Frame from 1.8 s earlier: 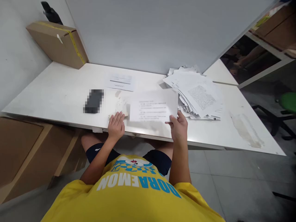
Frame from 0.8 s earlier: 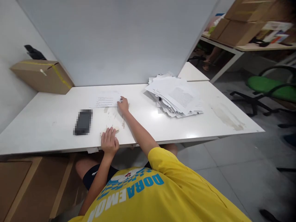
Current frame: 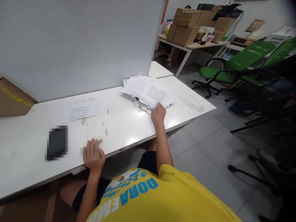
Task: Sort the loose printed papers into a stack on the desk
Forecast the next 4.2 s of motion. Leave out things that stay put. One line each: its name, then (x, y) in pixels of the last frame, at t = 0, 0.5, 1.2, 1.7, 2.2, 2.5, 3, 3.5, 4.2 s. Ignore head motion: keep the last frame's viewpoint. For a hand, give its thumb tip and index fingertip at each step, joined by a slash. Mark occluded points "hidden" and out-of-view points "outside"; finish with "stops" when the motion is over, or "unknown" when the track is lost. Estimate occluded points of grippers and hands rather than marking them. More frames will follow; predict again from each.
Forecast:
paper with dense printed text: (156, 95) (156, 94) (140, 122) (134, 140) (132, 141) (130, 143) (132, 141) stops
left hand: (100, 149)/(97, 140) (100, 149)/(97, 140) (107, 154)/(108, 144) (123, 150)/(129, 152) (123, 152)/(127, 153) (124, 152)/(127, 152) (124, 153)/(130, 154) (125, 154)/(131, 155) (125, 152)/(129, 153)
right hand: (153, 110)/(157, 103) (158, 109)/(157, 102) (148, 132)/(142, 129) (159, 143)/(147, 140) (156, 146)/(144, 142) (150, 147)/(141, 143) (157, 137)/(155, 138) (152, 140)/(153, 135) (153, 141)/(153, 135)

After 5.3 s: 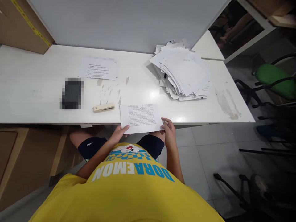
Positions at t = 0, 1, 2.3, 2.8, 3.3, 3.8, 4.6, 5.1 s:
paper with dense printed text: (141, 118) (138, 118) (135, 116) (135, 115) (135, 117) (134, 119) stops
cream stapler: (104, 108) (104, 108) (104, 108) (104, 108) (103, 115) (101, 118) (99, 117) (100, 115)
left hand: (131, 126)/(131, 129) (124, 127)/(121, 131) (116, 123)/(114, 133) (111, 117)/(112, 107) (107, 123)/(114, 110) (108, 124)/(109, 112) (107, 121)/(105, 109) (103, 117)/(107, 108)
right hand: (162, 125)/(161, 120) (153, 122)/(154, 114) (150, 120)/(151, 112) (150, 119)/(151, 110) (150, 119)/(150, 112) (150, 119)/(147, 114) stops

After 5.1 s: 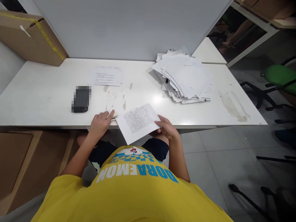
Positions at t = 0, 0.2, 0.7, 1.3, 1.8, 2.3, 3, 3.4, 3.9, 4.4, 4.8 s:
paper with dense printed text: (138, 123) (139, 122) (138, 122) (138, 121) (137, 121) (155, 105) (121, 70) (118, 63) (108, 77) (106, 72) (106, 72)
left hand: (109, 119)/(113, 111) (108, 118)/(115, 111) (112, 117)/(116, 107) (113, 117)/(116, 109) (112, 116)/(116, 110) (111, 117)/(114, 107) (115, 121)/(116, 112) (118, 123)/(115, 113) (115, 120)/(114, 113) (112, 118)/(113, 113) (111, 115)/(111, 107)
right hand: (154, 121)/(152, 117) (155, 121)/(153, 118) (154, 122)/(151, 117) (153, 123)/(152, 116) (153, 122)/(152, 117) (168, 110)/(170, 104) (125, 69)/(127, 67) (126, 75)/(128, 73) (117, 83)/(120, 73) (119, 77)/(124, 70) (179, 86)/(187, 82)

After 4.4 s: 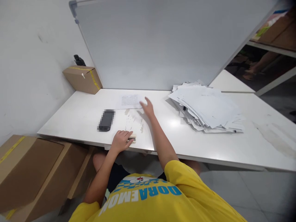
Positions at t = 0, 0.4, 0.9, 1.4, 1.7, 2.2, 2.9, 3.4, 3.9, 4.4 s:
mostly blank white sheets: (215, 108) (217, 105) (212, 103) (202, 133) (175, 142) (171, 138) (168, 134) (168, 140) hidden hidden
bunch of printed forms with dark header bar: hidden hidden hidden (222, 108) (222, 108) (222, 108) (214, 111) (189, 128) (179, 136) (175, 134)
left hand: (132, 139)/(133, 134) (131, 136)/(132, 128) (130, 135)/(131, 128) (137, 143)/(140, 137) (146, 148)/(146, 141) (154, 133)/(150, 125) (155, 132)/(153, 125) (157, 131)/(154, 123) unknown
right hand: (141, 102)/(145, 97) (201, 113)/(211, 110) (223, 118)/(217, 119) (192, 144)/(194, 145) (171, 150)/(173, 147) (202, 140)/(193, 141) (219, 129)/(212, 124) (210, 147)/(203, 140) (202, 158)/(193, 151) (210, 139)/(213, 134)

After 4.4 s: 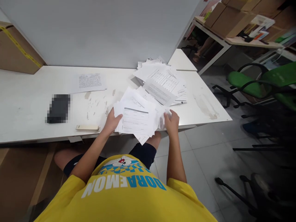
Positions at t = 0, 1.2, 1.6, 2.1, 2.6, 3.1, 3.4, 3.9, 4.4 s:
bunch of printed forms with dark header bar: (136, 115) (129, 115) (124, 100) (129, 94) (142, 101) (139, 107) stops
loose sheets with printed tables: (163, 89) (168, 82) (165, 81) stops
left hand: (122, 115)/(120, 106) (116, 115)/(112, 106) (115, 111)/(108, 101) (108, 109)/(97, 97) (118, 110)/(110, 96) (122, 111)/(114, 98) (122, 113)/(112, 101) (122, 108)/(116, 101) (120, 108)/(112, 99)
right hand: (164, 114)/(167, 110) (178, 85)/(184, 82) (153, 105)/(154, 102) (148, 98)/(147, 95) (163, 99)/(164, 96) (154, 105)/(154, 97) (156, 103)/(156, 98) (154, 105)/(155, 101) (152, 107)/(152, 103)

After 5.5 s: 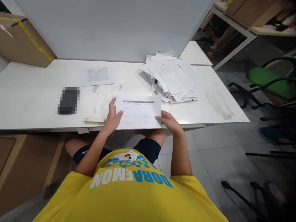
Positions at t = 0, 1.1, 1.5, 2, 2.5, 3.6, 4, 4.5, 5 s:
cream stapler: (94, 121) (98, 117) (100, 117) stops
bunch of printed forms with dark header bar: (138, 112) (130, 128) stops
right hand: (155, 117)/(152, 113) (143, 131)/(142, 127) (143, 129)/(142, 126) (144, 129)/(142, 125) (144, 128)/(142, 126) stops

